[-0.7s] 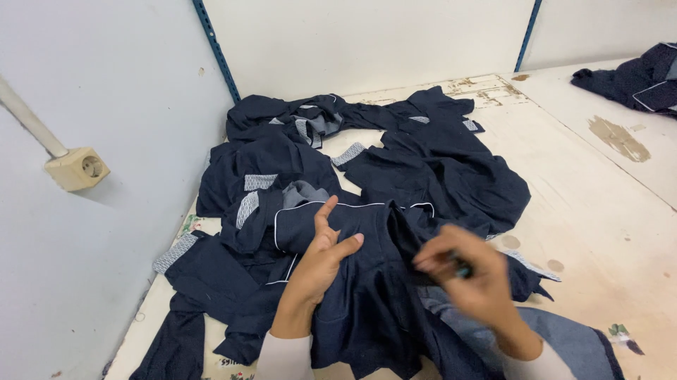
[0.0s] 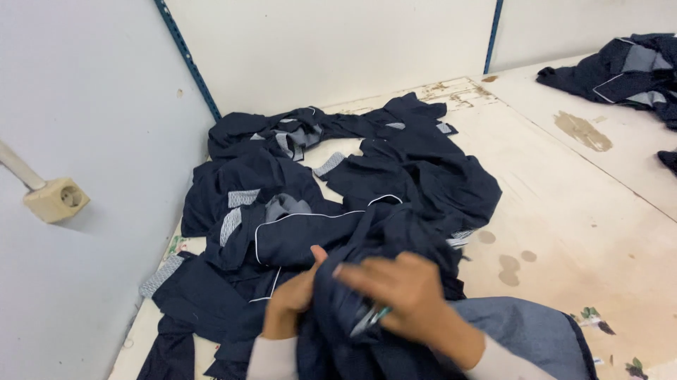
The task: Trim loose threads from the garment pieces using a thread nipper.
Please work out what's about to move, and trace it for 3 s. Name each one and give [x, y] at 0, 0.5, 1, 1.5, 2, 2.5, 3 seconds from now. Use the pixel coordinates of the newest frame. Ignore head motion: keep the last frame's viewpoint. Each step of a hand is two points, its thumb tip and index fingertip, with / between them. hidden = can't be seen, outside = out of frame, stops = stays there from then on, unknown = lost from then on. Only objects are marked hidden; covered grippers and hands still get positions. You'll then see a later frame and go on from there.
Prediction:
navy garment with white piping and patterned cuff: [370, 296] [356, 294] [354, 295] [348, 286] [341, 306] [350, 304] [354, 304]
green thread nipper: [371, 318] [365, 310] [361, 306] [378, 287] [368, 281] [369, 272] [374, 266]
left hand: [317, 258]/[349, 264] [331, 269]/[339, 239] [317, 281]/[316, 261] [278, 262]/[293, 255] [283, 272]/[305, 260] [315, 275]/[320, 265] [322, 278]/[322, 264]
right hand: [374, 295]/[340, 273] outside [358, 304]/[339, 269] [375, 294]/[352, 281] [355, 284]/[352, 272] [361, 279]/[361, 265] [369, 269]/[368, 260]

